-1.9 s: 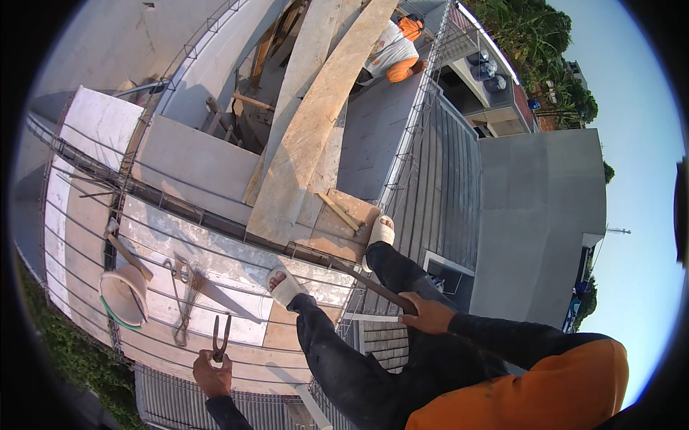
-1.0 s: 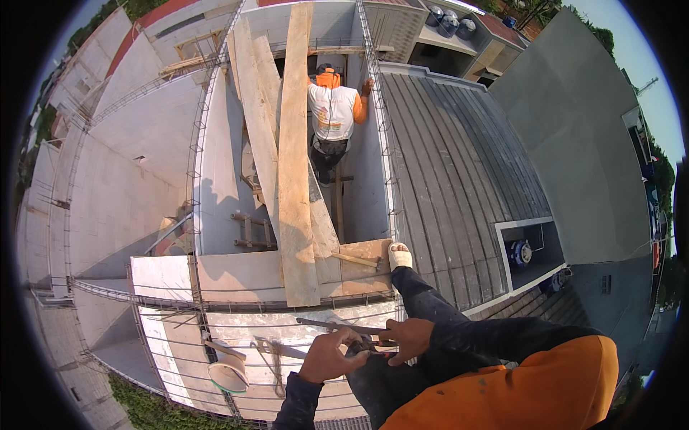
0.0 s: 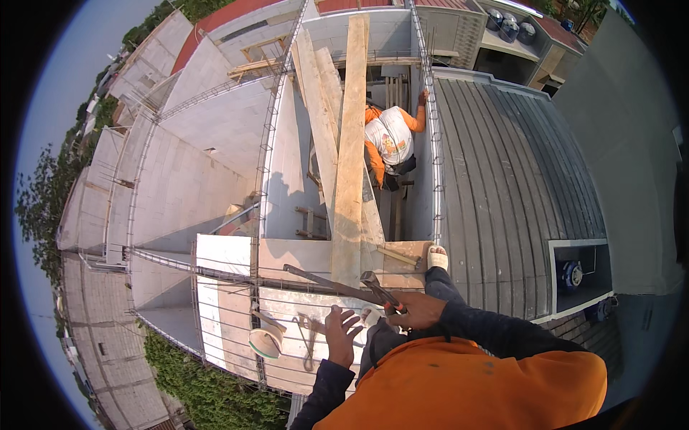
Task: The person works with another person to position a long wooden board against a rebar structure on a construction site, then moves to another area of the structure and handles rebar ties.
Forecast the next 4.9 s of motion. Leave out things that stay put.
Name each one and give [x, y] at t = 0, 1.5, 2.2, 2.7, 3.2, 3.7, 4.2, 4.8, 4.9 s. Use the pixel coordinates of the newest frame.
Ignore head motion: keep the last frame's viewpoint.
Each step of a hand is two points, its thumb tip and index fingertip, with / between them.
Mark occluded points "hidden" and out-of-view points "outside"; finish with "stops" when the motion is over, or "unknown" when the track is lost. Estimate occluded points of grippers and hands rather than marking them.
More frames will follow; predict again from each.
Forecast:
long rusty metal bar: [344, 289] [271, 382] [343, 356] [335, 356] [337, 355] [346, 353] [347, 359] [351, 364] [350, 364]
steel wire-tying pincers: [382, 292] [455, 266] [461, 294] [464, 297] [462, 292] [470, 285] [457, 277] [435, 278] [434, 277]
left hand: [334, 309]/[344, 310] [244, 369]/[258, 378] [341, 358]/[349, 371] [334, 359]/[341, 366] [340, 356]/[345, 364] [346, 357]/[354, 364] [355, 366]/[362, 370] stops
right hand: [389, 321]/[392, 310] [456, 284]/[463, 283] [459, 303]/[463, 312] [457, 303]/[463, 311] [460, 303]/[465, 312] [466, 300]/[472, 301] [460, 290]/[465, 293] [437, 290]/[449, 290] [438, 291]/[450, 291]

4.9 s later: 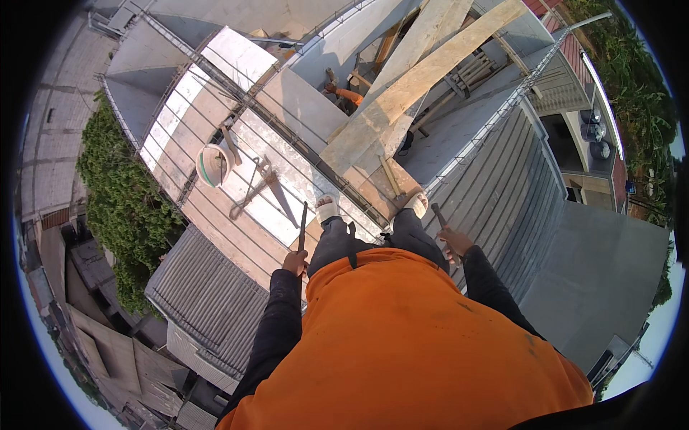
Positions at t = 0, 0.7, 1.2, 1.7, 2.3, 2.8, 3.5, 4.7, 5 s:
long rusty metal bar: [301, 240] [301, 214] [345, 214] [382, 209] [378, 206] [393, 174] [383, 195] [412, 187] [403, 192]
steel wire-tying pincers: [442, 221] [445, 255] [465, 243] [474, 245] [489, 234] [484, 238] [481, 236] [456, 241] [461, 244]
left hand: [306, 251]/[306, 257] [299, 221]/[301, 229] [346, 223]/[341, 229] [380, 222]/[373, 229] [381, 213]/[375, 222] [388, 185]/[383, 193] [376, 222]/[377, 210] [408, 202]/[394, 207] [394, 208]/[387, 210]
right hand: [440, 235]/[442, 243] [437, 252]/[438, 267] [461, 243]/[456, 257] [469, 257]/[466, 262] [484, 249]/[482, 248] [478, 246]/[475, 254] [476, 239]/[469, 251] [450, 245]/[443, 249] [454, 249]/[449, 246]

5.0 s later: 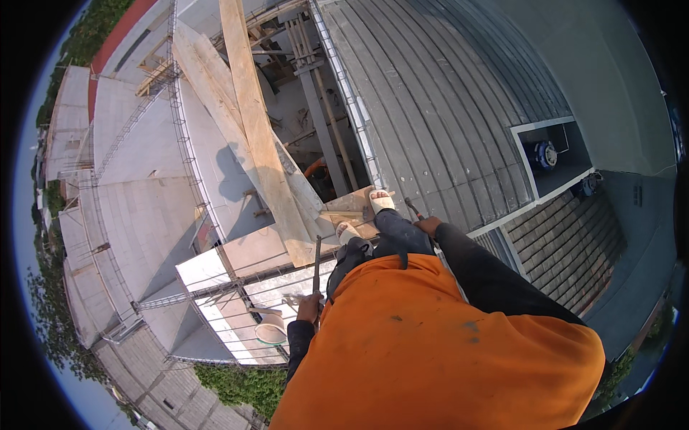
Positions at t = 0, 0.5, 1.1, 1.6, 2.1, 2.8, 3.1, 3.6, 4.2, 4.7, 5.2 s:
long rusty metal bar: [317, 278] [319, 286] [312, 280] [303, 278] [313, 274] [317, 281] [317, 276] [319, 278] [316, 276] [312, 277] [289, 265]
steel wire-tying pincers: [417, 213] [417, 210] [410, 214] [408, 209] [413, 209] [413, 206] [414, 204] [416, 203] [406, 197] [402, 198] [405, 203]
left hand: [321, 298]/[323, 298] [327, 300]/[328, 304] [320, 302]/[318, 299] [316, 301]/[310, 296] [323, 292]/[321, 295] [325, 296]/[325, 299] [326, 293]/[325, 295] [328, 293]/[326, 296] [327, 291]/[325, 294] [318, 295]/[317, 291] [295, 290]/[294, 288]
right hand: [414, 227]/[412, 225] [414, 227]/[412, 224] [405, 220]/[415, 226] [402, 218]/[414, 226] [406, 223]/[416, 225] [411, 221]/[410, 221] [413, 219]/[411, 219] [412, 218]/[413, 220] [412, 215]/[416, 216] [400, 213]/[410, 217] [398, 217]/[408, 227]

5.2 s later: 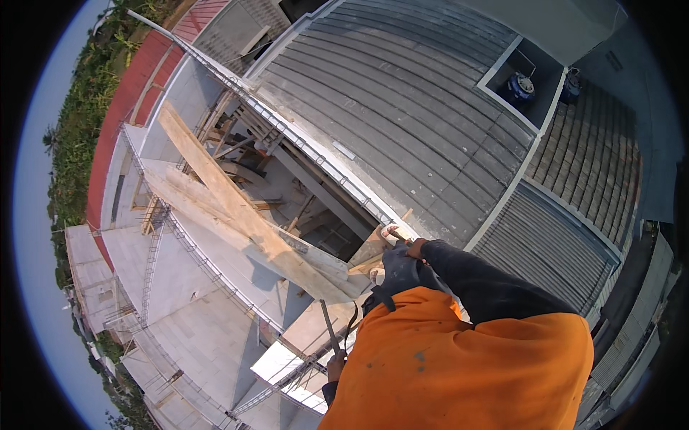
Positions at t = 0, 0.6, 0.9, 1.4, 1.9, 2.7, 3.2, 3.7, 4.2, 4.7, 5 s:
long rusty metal bar: [332, 336] [348, 331] [356, 332] [362, 332] [369, 350] [373, 342] [372, 343] [368, 342] [367, 342] [366, 345] [373, 342]
steel wire-tying pincers: [403, 239] [415, 238] [416, 231] [414, 223] [410, 228] [399, 232] [401, 230] [400, 228] [403, 229] [394, 227] [387, 224]
left hand: [346, 354]/[344, 353] [358, 345]/[360, 350] [371, 345]/[370, 345] [378, 343]/[379, 339] [373, 350]/[384, 351] [384, 349]/[386, 349] [385, 348]/[387, 348] [382, 347]/[384, 347] [381, 348]/[383, 348] [379, 347]/[387, 350] [384, 343]/[394, 345]
right hand: [403, 255]/[418, 256] [415, 251]/[427, 254] [418, 245]/[430, 248] [417, 237]/[428, 238] [412, 241]/[425, 240] [405, 245]/[417, 242] [407, 243]/[419, 240] [405, 242]/[417, 239] [406, 242]/[420, 240] [402, 239]/[411, 235] [395, 232]/[404, 228]

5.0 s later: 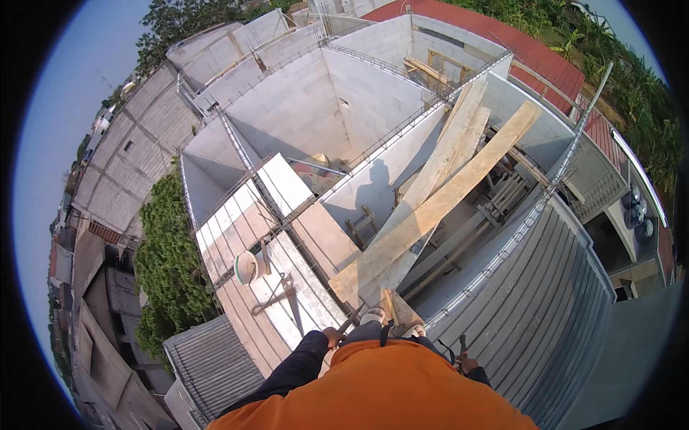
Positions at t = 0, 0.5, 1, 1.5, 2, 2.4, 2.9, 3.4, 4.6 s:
long rusty metal bar: [346, 325] [341, 324] [343, 321] [333, 326] [334, 331] [329, 339] [349, 363] [341, 360] [328, 362]
steel wire-tying pincers: [463, 348] [449, 341] [446, 333] [438, 319] [432, 319] [453, 305] [477, 329] [465, 315] [456, 292]
left hand: [346, 337]/[339, 344] [346, 334]/[340, 343] [345, 328]/[338, 336] [337, 331]/[331, 339] [338, 339]/[334, 349] [333, 349]/[333, 362] [353, 372]/[357, 380] [346, 368]/[348, 378] [338, 373]/[339, 379]
right hand: [455, 355]/[456, 362] [450, 346]/[453, 344] [435, 314]/[436, 317] [412, 296]/[415, 300] [406, 289]/[410, 294] [447, 315]/[449, 319] [475, 339]/[479, 340] [463, 328]/[469, 332] [463, 305]/[465, 306]

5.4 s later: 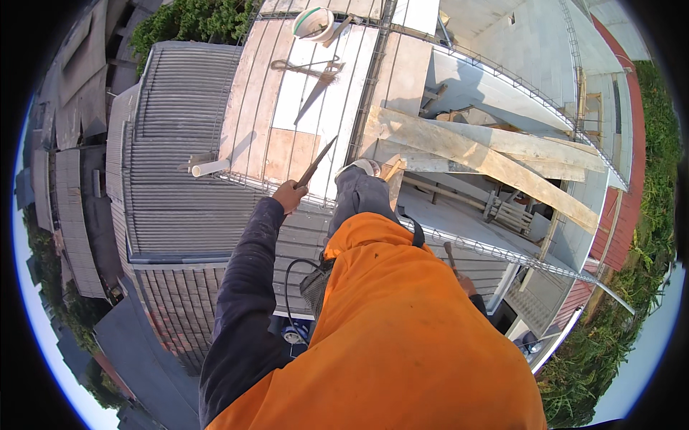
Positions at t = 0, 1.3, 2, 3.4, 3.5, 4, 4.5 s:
long rusty metal bar: [309, 172] [317, 166] [328, 170] [341, 171] [342, 171] [338, 174] [327, 186]
steel wire-tying pincers: [451, 259] [425, 258] [428, 254] [440, 249] [440, 249] [433, 257] [425, 267]
left hand: [308, 188]/[301, 194] [317, 180]/[308, 188] [326, 188]/[313, 194] [335, 185]/[325, 193] [337, 185]/[327, 192] [327, 191]/[325, 194] [319, 200]/[311, 207]
right hand: [445, 274]/[449, 278] [415, 275]/[415, 275] [420, 266]/[419, 268] [430, 261]/[430, 266] [431, 262]/[430, 267] [424, 268]/[423, 271] [414, 277]/[411, 277]

